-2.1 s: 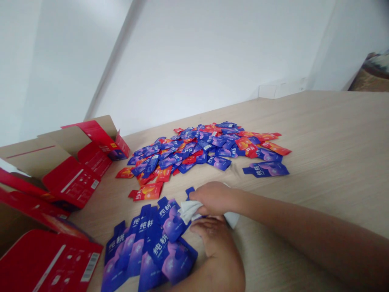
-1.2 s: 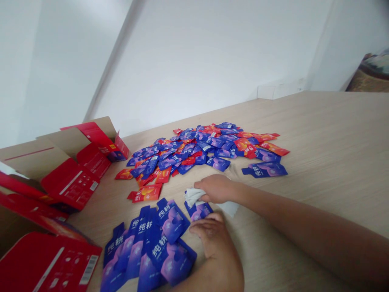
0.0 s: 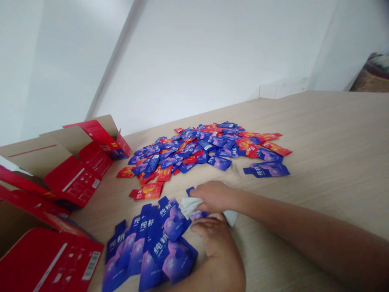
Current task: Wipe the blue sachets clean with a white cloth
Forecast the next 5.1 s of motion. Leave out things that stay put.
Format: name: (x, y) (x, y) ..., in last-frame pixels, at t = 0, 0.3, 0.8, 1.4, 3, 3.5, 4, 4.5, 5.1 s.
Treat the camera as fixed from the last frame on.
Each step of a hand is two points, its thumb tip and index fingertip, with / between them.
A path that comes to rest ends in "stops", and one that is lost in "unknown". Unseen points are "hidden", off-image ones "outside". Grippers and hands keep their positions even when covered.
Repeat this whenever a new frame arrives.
white cloth: (191, 206) (193, 190) (197, 189) (197, 190) (193, 191) (199, 187) (194, 200) (191, 204) (188, 206)
left hand: (211, 225)/(206, 216) (208, 225)/(204, 219) (208, 225)/(203, 218) (209, 226)/(204, 218) (216, 222)/(214, 215) (216, 223)/(213, 214) (213, 224)/(210, 215) stops
right hand: (198, 210)/(194, 199) (200, 196)/(197, 187) (202, 194)/(199, 185) (203, 195)/(200, 186) (199, 197)/(197, 188) (202, 192)/(201, 183) (199, 205)/(196, 195) (198, 208)/(194, 197) (196, 208)/(192, 197)

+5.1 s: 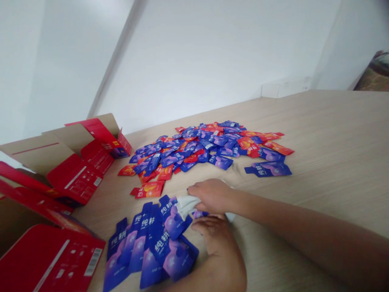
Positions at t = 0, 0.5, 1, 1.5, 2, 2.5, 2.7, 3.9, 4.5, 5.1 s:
white cloth: (189, 204) (194, 187) (198, 188) (196, 194) (197, 190) (198, 189) (190, 198) (192, 205) stops
right hand: (197, 206)/(193, 196) (201, 193)/(199, 184) (202, 193)/(201, 184) (200, 201)/(198, 190) (201, 197)/(198, 187) (201, 195)/(199, 186) (198, 203)/(195, 192) (198, 206)/(194, 194) (198, 213)/(194, 200) (198, 210)/(195, 197)

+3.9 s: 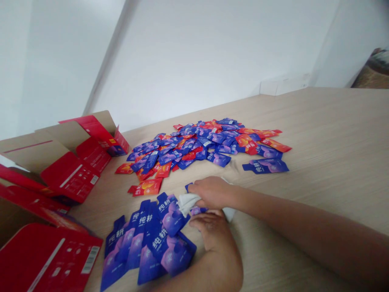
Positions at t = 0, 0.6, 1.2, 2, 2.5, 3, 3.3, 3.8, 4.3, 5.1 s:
white cloth: (190, 202) (190, 206) (190, 203) (195, 187) (192, 197) (188, 207) (194, 185) (192, 194) (187, 209) (190, 204)
left hand: (207, 220)/(203, 213) (208, 220)/(202, 211) (207, 221)/(202, 212) (208, 220)/(205, 214) (214, 217)/(212, 210) unknown
right hand: (196, 203)/(193, 191) (196, 210)/(192, 198) (196, 207)/(193, 194) (199, 193)/(198, 183) (197, 203)/(194, 191) (194, 209)/(192, 196) (199, 191)/(199, 181) (197, 201)/(195, 190) (194, 211)/(192, 198) (194, 212)/(189, 198)

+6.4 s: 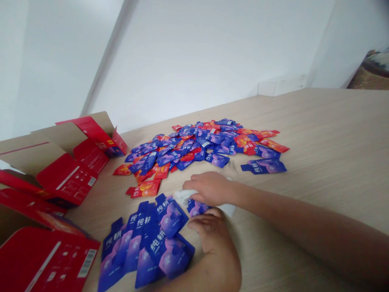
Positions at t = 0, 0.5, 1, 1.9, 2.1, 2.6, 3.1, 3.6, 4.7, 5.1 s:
white cloth: (185, 195) (192, 183) (191, 196) (186, 196) (188, 212) (188, 203) (195, 187) (197, 186) (192, 197) (186, 201)
right hand: (193, 199)/(188, 192) (196, 188)/(192, 182) (196, 200)/(192, 192) (194, 200)/(190, 194) (194, 212)/(191, 206) (196, 204)/(192, 198) (199, 191)/(196, 185) (200, 190)/(197, 184) (197, 201)/(193, 193) (193, 205)/(190, 197)

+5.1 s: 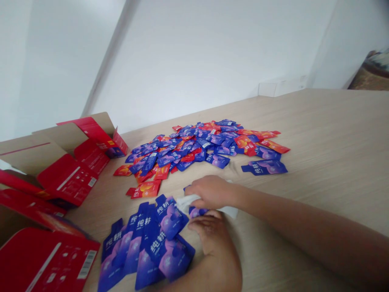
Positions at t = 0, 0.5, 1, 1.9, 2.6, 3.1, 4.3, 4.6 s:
white cloth: (187, 202) (195, 188) (197, 188) (190, 193) (187, 196) (196, 185) (192, 195) (193, 189)
right hand: (194, 206)/(190, 198) (198, 193)/(196, 186) (200, 192)/(197, 186) (196, 199)/(193, 191) (194, 202)/(191, 195) (199, 190)/(197, 182) (198, 199)/(193, 192) (199, 193)/(196, 187)

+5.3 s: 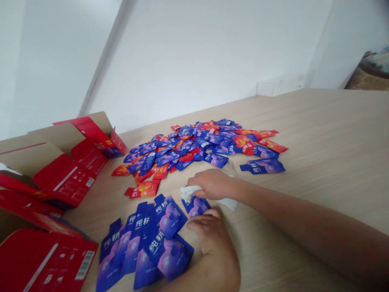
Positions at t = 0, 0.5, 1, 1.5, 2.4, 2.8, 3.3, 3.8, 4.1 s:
white cloth: (190, 191) (196, 184) (189, 204) (186, 207) (194, 191) (186, 211) (188, 188) (194, 188) (186, 206)
right hand: (196, 197)/(193, 190) (199, 189)/(197, 182) (195, 207)/(191, 199) (193, 209)/(190, 201) (199, 196)/(195, 189) (193, 211)/(188, 204) (194, 194)/(190, 186) (198, 192)/(194, 185) (193, 207)/(189, 200)

